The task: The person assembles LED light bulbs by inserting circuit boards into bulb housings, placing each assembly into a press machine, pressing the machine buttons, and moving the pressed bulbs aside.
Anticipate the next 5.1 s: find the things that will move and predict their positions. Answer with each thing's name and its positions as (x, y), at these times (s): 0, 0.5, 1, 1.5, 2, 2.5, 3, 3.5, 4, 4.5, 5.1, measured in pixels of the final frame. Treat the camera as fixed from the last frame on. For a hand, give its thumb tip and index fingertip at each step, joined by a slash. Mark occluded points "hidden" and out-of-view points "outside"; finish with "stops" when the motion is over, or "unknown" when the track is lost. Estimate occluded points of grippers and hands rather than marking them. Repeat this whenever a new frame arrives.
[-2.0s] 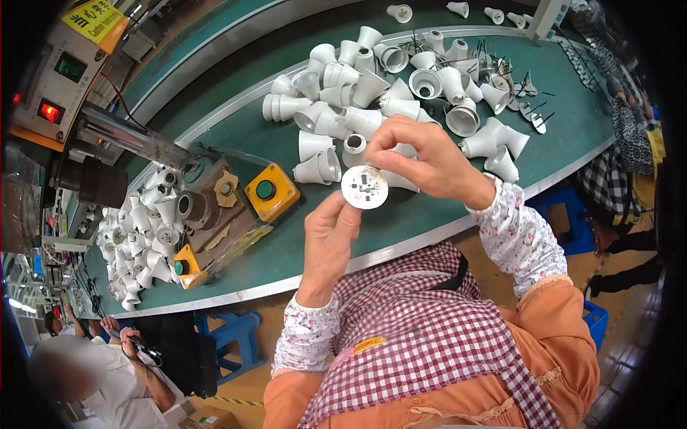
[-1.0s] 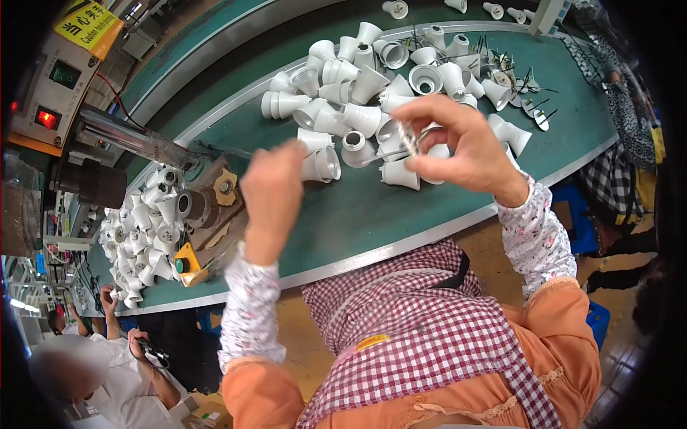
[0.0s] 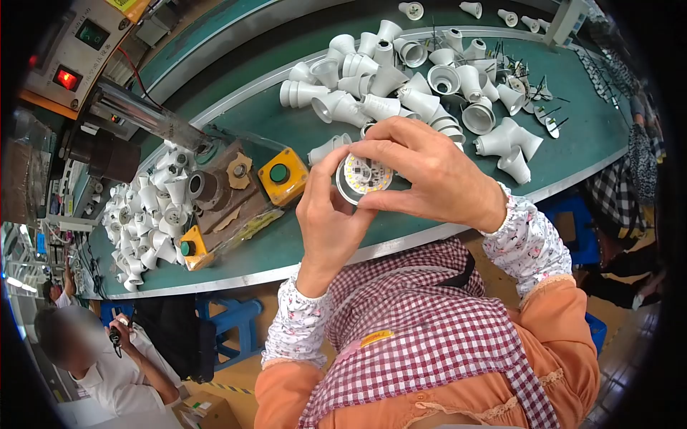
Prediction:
round LED circuit board: (368, 172) (363, 180) (333, 180) (159, 184) (181, 171) (184, 172) hidden hidden hidden hidden hidden
white bulb housing: (357, 184) (363, 183) (328, 184) (166, 185) (181, 177) (184, 179) (184, 179) hidden hidden hidden hidden
white bulb housing with LED board: (411, 10) (411, 10) (411, 10) (411, 10) (411, 10) (411, 10) (411, 10) (411, 10) (268, 1) (140, 178) (160, 187)
left hand: (372, 192)/(341, 146) (391, 201)/(355, 149) (341, 187)/(319, 150) (153, 187)/(144, 167) (178, 172)/(178, 155) (193, 259)/(180, 244) (201, 258)/(182, 241) (146, 186)/(131, 180) (166, 210)/(144, 202) (172, 228)/(160, 223) (165, 219)/(158, 212)
right hand: (373, 195)/(361, 151) (377, 172)/(372, 155) (361, 156)/(351, 153) (337, 165)/(329, 155) (272, 171)/(269, 163) (317, 173)/(289, 172) (310, 167)/(278, 170) outside outside (150, 168)/(157, 168) (163, 183)/(176, 183)

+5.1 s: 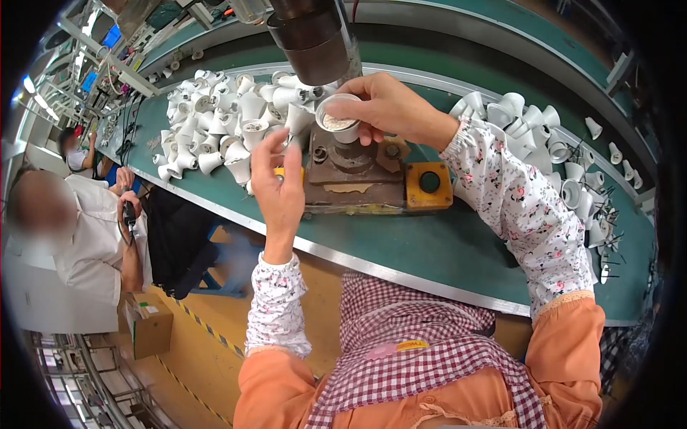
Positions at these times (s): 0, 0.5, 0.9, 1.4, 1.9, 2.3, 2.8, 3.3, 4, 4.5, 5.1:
white bulb housing with LED board: (594, 128) (594, 128) (594, 128) (594, 128) (594, 128) (594, 128) (594, 128) (594, 128) (538, 56) (346, 101) (340, 116)
left hand: (292, 146)/(285, 132) (317, 110)/(330, 94) (319, 108)/(334, 95) (319, 103)/(336, 96) (297, 110)/(305, 101) (285, 202)/(284, 180) (302, 174)/(283, 141) (261, 96)/(254, 81) (268, 174)/(259, 162) (268, 186)/(257, 174) (270, 186)/(259, 173)
right hand: (328, 112)/(333, 120) (369, 136)/(366, 120) (369, 137)/(359, 118) (357, 128)/(348, 98) (412, 145)/(395, 107) (456, 197)/(435, 181) (467, 184)/(443, 161) (604, 129)/(599, 110) (536, 57)/(526, 49) (329, 92)/(333, 104) (321, 118)/(327, 119)

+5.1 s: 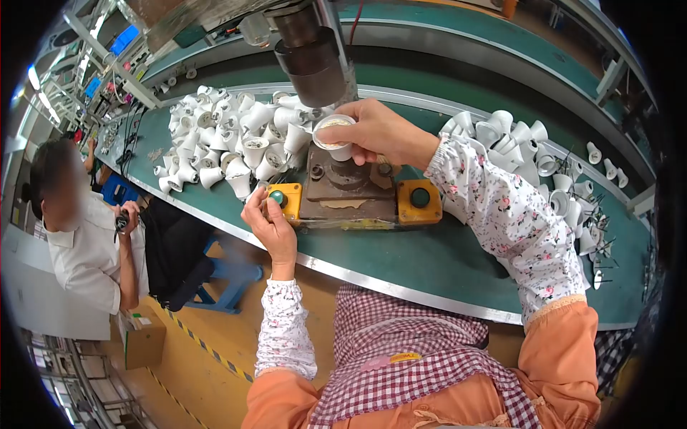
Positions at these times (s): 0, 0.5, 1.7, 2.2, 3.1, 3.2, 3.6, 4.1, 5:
round LED circuit board: hidden hidden hidden hidden (505, 249) (505, 247) (510, 265) (511, 243) (557, 251)
white bulb housing: (509, 260) (509, 260) (509, 260) (509, 260) (509, 260) (509, 260) (509, 260) (509, 260) (486, 261)
left hand: (269, 200)/(259, 188) (279, 220)/(274, 199) (274, 112)/(258, 90) (419, 220)/(425, 202) (497, 258)/(506, 231) (501, 258)/(503, 225) (506, 280)/(509, 244) (500, 259)/(505, 234) (484, 277)/(511, 243)
right hand: (319, 137)/(324, 138) (456, 221)/(428, 201) (578, 204)/(570, 192) (565, 222)/(568, 219) (520, 259)/(526, 251) (525, 257)/(532, 252) (515, 263)/(521, 249) (510, 258)/(519, 223) (543, 271)/(562, 230)

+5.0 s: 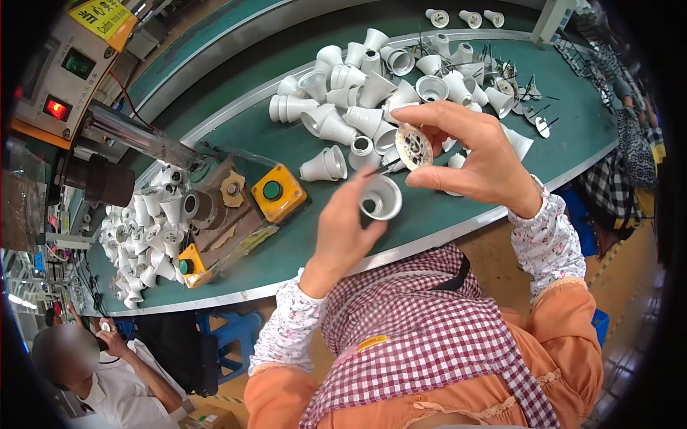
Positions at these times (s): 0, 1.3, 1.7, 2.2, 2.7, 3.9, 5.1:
white bulb housing with LED board: (437, 17) (437, 17) (437, 17) (437, 17) (437, 17) (437, 17) (170, 127)
round LED circuit board: (413, 147) (366, 196) (308, 210) (156, 208) (170, 196) hidden hidden
white bulb housing: (379, 198) (367, 199) (312, 210) (166, 205) (181, 198) (188, 199) hidden
left hand: (381, 218)/(377, 170) (385, 215)/(358, 164) (313, 206)/(306, 178) (148, 204)/(154, 190) (164, 191)/(172, 182) (196, 277)/(177, 260) (140, 226)/(124, 223)
right hand: (413, 180)/(400, 121) (380, 192)/(376, 176) (359, 190)/(346, 168) (338, 188)/(327, 170) (334, 183)/(324, 168) (300, 186)/(270, 185) (168, 107)/(173, 120)

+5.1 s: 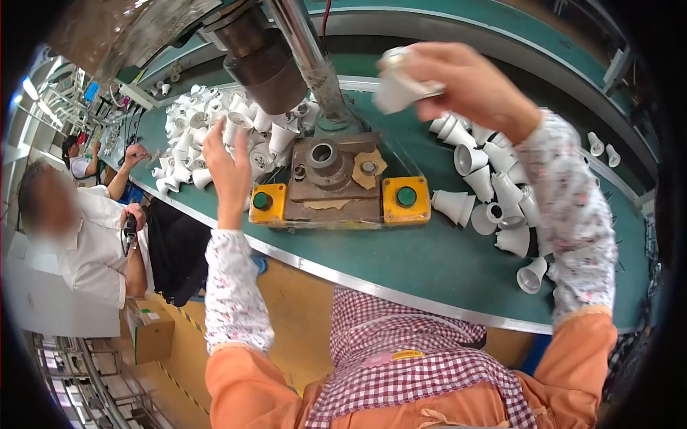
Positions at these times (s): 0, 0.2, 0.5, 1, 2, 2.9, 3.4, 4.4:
white bulb housing with LED board: (399, 84) (322, 115) (311, 136) (316, 136) (318, 144) hidden hidden hidden
left hand: (242, 133)/(224, 118) (253, 183)/(237, 167) (254, 203)/(242, 192) (256, 206)/(245, 195) (273, 211)/(259, 188) (205, 144)/(210, 121) (237, 142)/(233, 127) (517, 286)/(535, 272)
right hand: (403, 60)/(382, 70) (306, 101)/(310, 119) (291, 131)/(307, 142) (295, 136)/(311, 138) (437, 215)/(411, 194) (568, 231)/(568, 209) (582, 239)/(584, 231) (617, 296)/(622, 284)

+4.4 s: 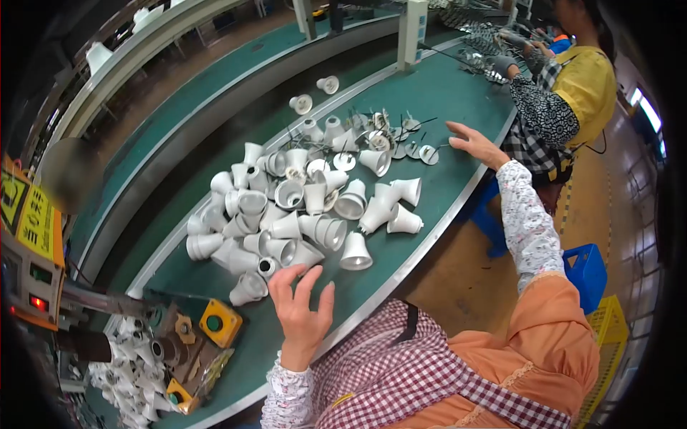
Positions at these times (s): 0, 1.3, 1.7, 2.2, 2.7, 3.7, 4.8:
white bulb housing with LED board: (301, 104) (301, 104) (301, 104) (301, 104) (282, 114) (139, 353) (148, 341)
pile of white bulb housings: (290, 212) (274, 234) (281, 241) (279, 255) (261, 248) (234, 265) (234, 265)
pile of wired LED circuit boards: (395, 137) (329, 172) (302, 192) stops
left hand: (327, 286)/(316, 269) (366, 285)/(366, 268) (225, 163)/(211, 151) (217, 214)/(209, 199) (225, 282)/(215, 255) (202, 400)/(186, 406) (192, 401)/(170, 394)
right hand: (450, 141)/(448, 125) (339, 191)/(334, 141) (261, 146)/(261, 127) (230, 187)/(223, 182) (290, 113)/(275, 112) (130, 353)/(140, 350) (238, 308)/(210, 322)

